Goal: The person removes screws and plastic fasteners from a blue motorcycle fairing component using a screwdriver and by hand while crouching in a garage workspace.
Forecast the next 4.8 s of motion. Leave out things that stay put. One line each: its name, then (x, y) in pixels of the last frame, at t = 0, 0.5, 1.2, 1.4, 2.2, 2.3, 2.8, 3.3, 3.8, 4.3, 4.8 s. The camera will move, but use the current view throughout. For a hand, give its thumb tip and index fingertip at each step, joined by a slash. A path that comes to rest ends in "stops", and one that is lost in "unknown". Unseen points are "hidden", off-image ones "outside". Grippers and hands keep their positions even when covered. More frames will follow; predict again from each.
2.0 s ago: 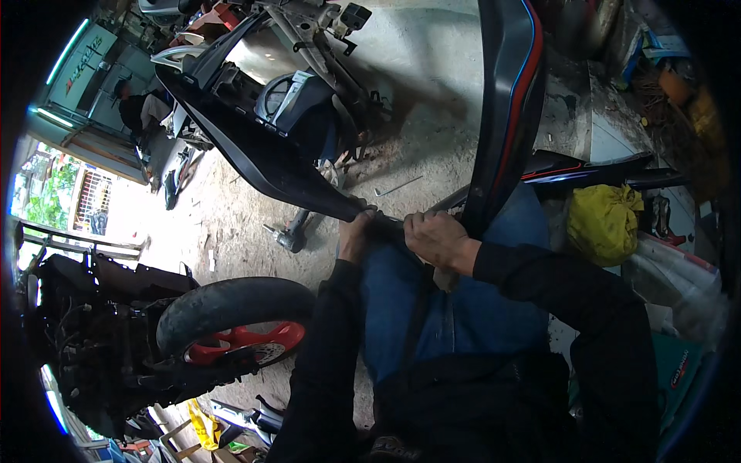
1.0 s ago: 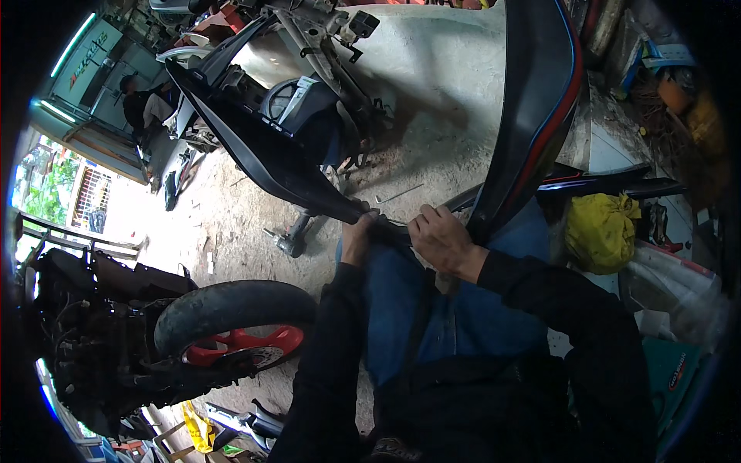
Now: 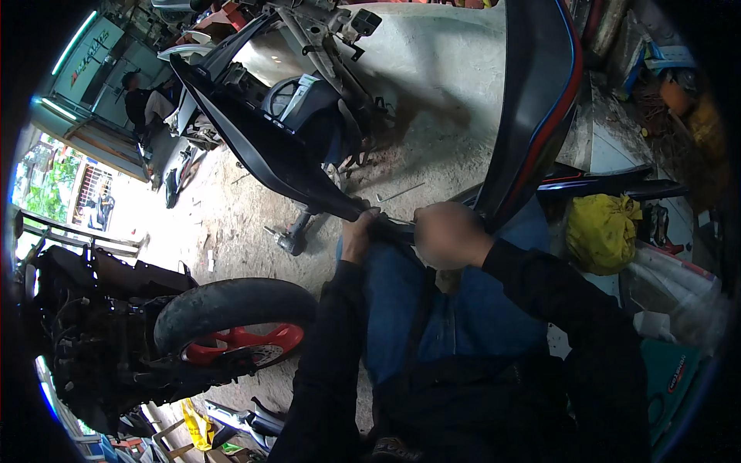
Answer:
green-handled screwdriver: (409, 223) (403, 224) (405, 222) (404, 221) (408, 222) (407, 221) (402, 221) (387, 200) (390, 199) (394, 206) (398, 209)
black U-shaped fairing assembly with blue panel: (509, 179) (506, 173) (506, 172) (505, 171) (505, 171) (503, 172) (506, 179) (516, 174) (523, 172) (532, 175) (533, 185)
left hand: (372, 213)/(366, 207) (373, 211)/(366, 209) (372, 212)/(366, 209) (373, 212)/(365, 208) (371, 213)/(369, 209) (369, 213)/(370, 208) (373, 214)/(364, 209) (371, 215)/(363, 209) (371, 219)/(359, 206) (373, 218)/(360, 211) (364, 227)/(349, 200)
right hand: (424, 232)/(426, 228) (415, 223)/(419, 209) (424, 234)/(428, 226) (421, 228)/(421, 221) (422, 227)/(427, 216) (421, 228)/(422, 213) (419, 223)/(416, 216) (388, 215)/(399, 210) (387, 222)/(391, 221) (397, 222)/(396, 217) (400, 231)/(394, 227)

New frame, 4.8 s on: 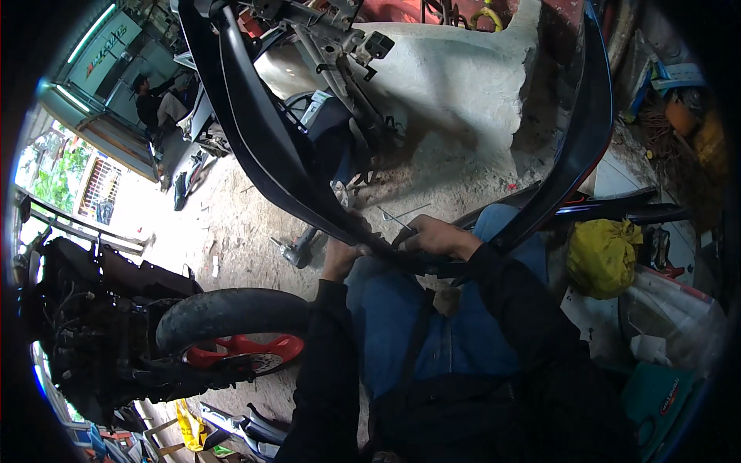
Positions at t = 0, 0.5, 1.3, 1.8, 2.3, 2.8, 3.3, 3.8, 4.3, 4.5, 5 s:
green-handled screwdriver: (406, 228) (420, 232) (421, 205) (402, 220) (400, 221) (403, 229) (397, 238) (400, 238) (402, 243) (404, 245) (411, 237)
blue-purple fairing panel with red stripe: (257, 156) (334, 140) (343, 156) (341, 158) (344, 154) (347, 149) (352, 148) (352, 150) (352, 150) (352, 153) (355, 155)
black U-shaped fairing assembly with blue panel: (538, 212) (529, 223) (507, 220) (495, 230) (496, 230) (498, 231) (500, 230) (499, 231) stops
left hand: (372, 244)/(359, 216) (369, 214)/(358, 195) (371, 202)/(355, 197) (364, 199)/(355, 198) (365, 198)/(354, 196) (378, 196)/(352, 198) (379, 196)/(353, 198) (380, 196)/(355, 199) (370, 196)/(363, 198) (379, 200)/(373, 201) (382, 200)/(378, 203)
right hand: (407, 249)/(401, 245) (408, 253)/(404, 253) (395, 222)/(398, 220) (385, 248)/(383, 243) (384, 245)/(383, 241) (393, 244)/(403, 239) (391, 250)/(396, 239) (392, 243)/(405, 243) (395, 250)/(398, 242) (397, 251)/(399, 243) (402, 248)/(414, 249)

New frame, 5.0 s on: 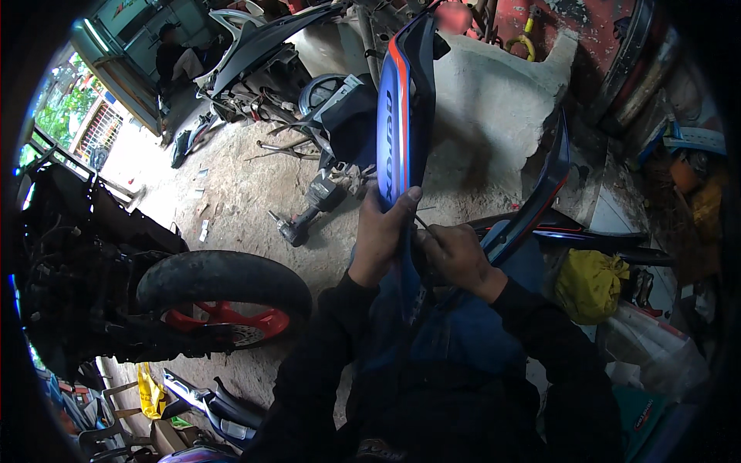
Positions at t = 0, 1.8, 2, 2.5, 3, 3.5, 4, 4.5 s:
green-handled screwdriver: (428, 230) (416, 229) (413, 230) (430, 171) (465, 171) (493, 168) (484, 172) (466, 173)
blue-purple fairing panel with red stripe: (394, 141) (388, 144) (385, 143) (383, 145) (408, 140) (424, 136) (453, 136) (482, 142)
black U-shaped fairing assembly with blue panel: (511, 241) (522, 229) (519, 229) (521, 227) (466, 289) (483, 292) (483, 287) (484, 295)
left hand: (413, 188)/(403, 191) (405, 187)/(399, 186) (402, 187)/(397, 188) (405, 195)/(395, 186) (418, 195)/(397, 184) (427, 182)/(410, 176) (432, 150)/(444, 177) (438, 185)/(454, 197)
right hand: (419, 239)/(428, 242) (412, 241)/(415, 237) (411, 239)/(416, 243) (413, 184)/(418, 173) (438, 197)/(439, 191) (464, 182)/(468, 185) (455, 181)/(461, 182) (454, 187)/(466, 189)

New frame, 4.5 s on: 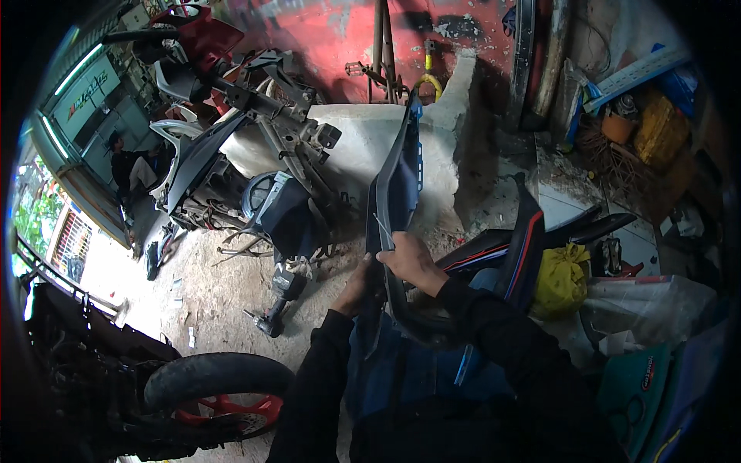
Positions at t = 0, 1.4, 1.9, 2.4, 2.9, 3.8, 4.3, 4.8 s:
green-handled screwdriver: (389, 237) (405, 279) (405, 224) (404, 157) (411, 143) (409, 132) (456, 103) (500, 106)
blue-purple fairing panel with red stripe: (397, 203) (387, 215) (367, 218) (369, 219) (379, 221) (356, 205) (331, 187) (441, 85)
black U-shaped fairing assembly with blue panel: (440, 336) (463, 338) (467, 346) (465, 365) (468, 365) (461, 337) (462, 306) (479, 287)
left hand: (369, 256)/(389, 260) (347, 198)/(376, 198) (350, 158)/(383, 163) (359, 152)/(393, 166) (360, 154)/(394, 165) (353, 167)/(367, 176) (360, 135)/(349, 110) (379, 90)/(406, 70)
right hand: (381, 254)/(395, 250) (400, 292)/(410, 282) (384, 222)/(399, 220) (386, 168)/(403, 167) (389, 149)/(389, 160) (386, 132)/(406, 151) (432, 105)/(449, 119) (473, 101)/(475, 93)

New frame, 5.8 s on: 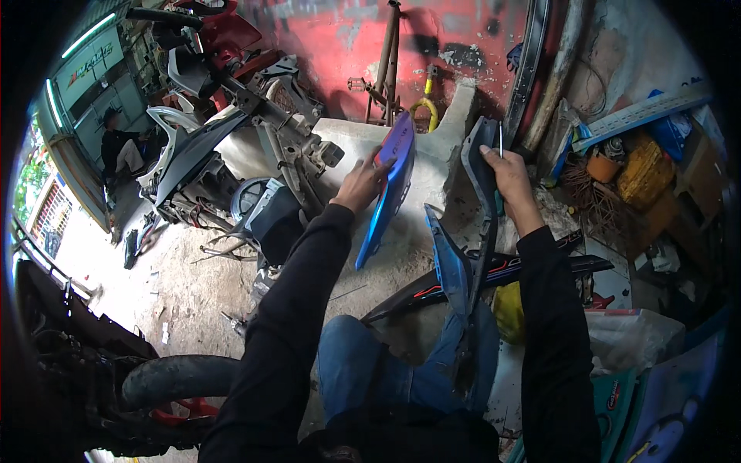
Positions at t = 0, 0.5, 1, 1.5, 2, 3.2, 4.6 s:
green-handled screwdriver: (501, 152) (479, 152) (469, 159) (457, 158) (440, 156) (470, 237) (474, 249)
blue-purple fairing panel with red stripe: (393, 179) (391, 171) (398, 163) stops
black U-shaped fairing assembly with blue panel: (469, 307) (458, 298) (459, 294) (454, 298) (462, 327) (447, 331) (357, 309)
left hand: (380, 179)/(393, 162) (390, 171)/(379, 154) (393, 153)/(371, 152) (385, 142)/(359, 135) (401, 169)/(402, 167) (409, 243)/(404, 225) (389, 255)/(396, 243)
right hand: (480, 148)/(475, 159) (462, 149)/(458, 165) (451, 156)/(450, 172) (437, 156)/(437, 170) (415, 158)/(422, 178) (467, 249)/(470, 232) (486, 255)/(479, 243)

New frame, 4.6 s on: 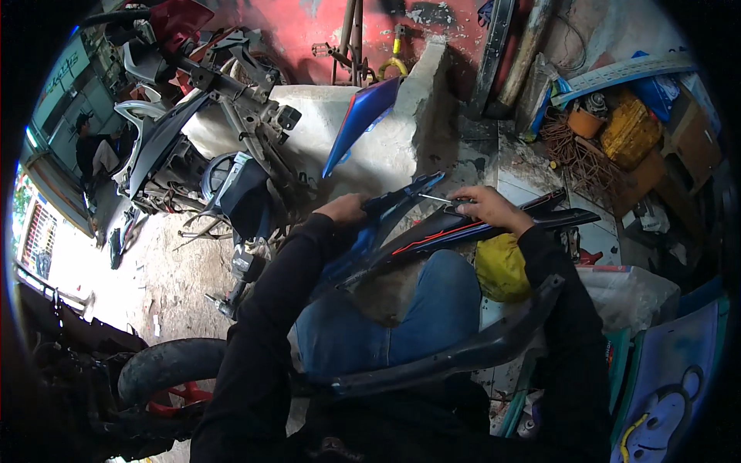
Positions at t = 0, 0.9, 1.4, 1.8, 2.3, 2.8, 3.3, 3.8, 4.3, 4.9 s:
green-handled screwdriver: (452, 203) (430, 208) (433, 208) (439, 209) (441, 201) (439, 194) (438, 195) (440, 193) (441, 187) (440, 184)
left hand: (364, 214)/(371, 201) (359, 218)/(361, 208) (360, 218)/(363, 207) (364, 215)/(368, 204) (362, 216)/(369, 202) (403, 193)/(400, 177) (411, 197)/(406, 169) (406, 190)/(401, 161) (406, 187)/(400, 155) (401, 182)/(395, 151)
right hand: (464, 208)/(456, 197) (434, 215)/(429, 203) (436, 214)/(431, 201) (445, 204)/(434, 204) (444, 209)/(449, 199) (444, 203)/(436, 194) (437, 199)/(430, 192) (444, 186)/(438, 181) (439, 191)/(433, 187) (441, 189)/(426, 180)

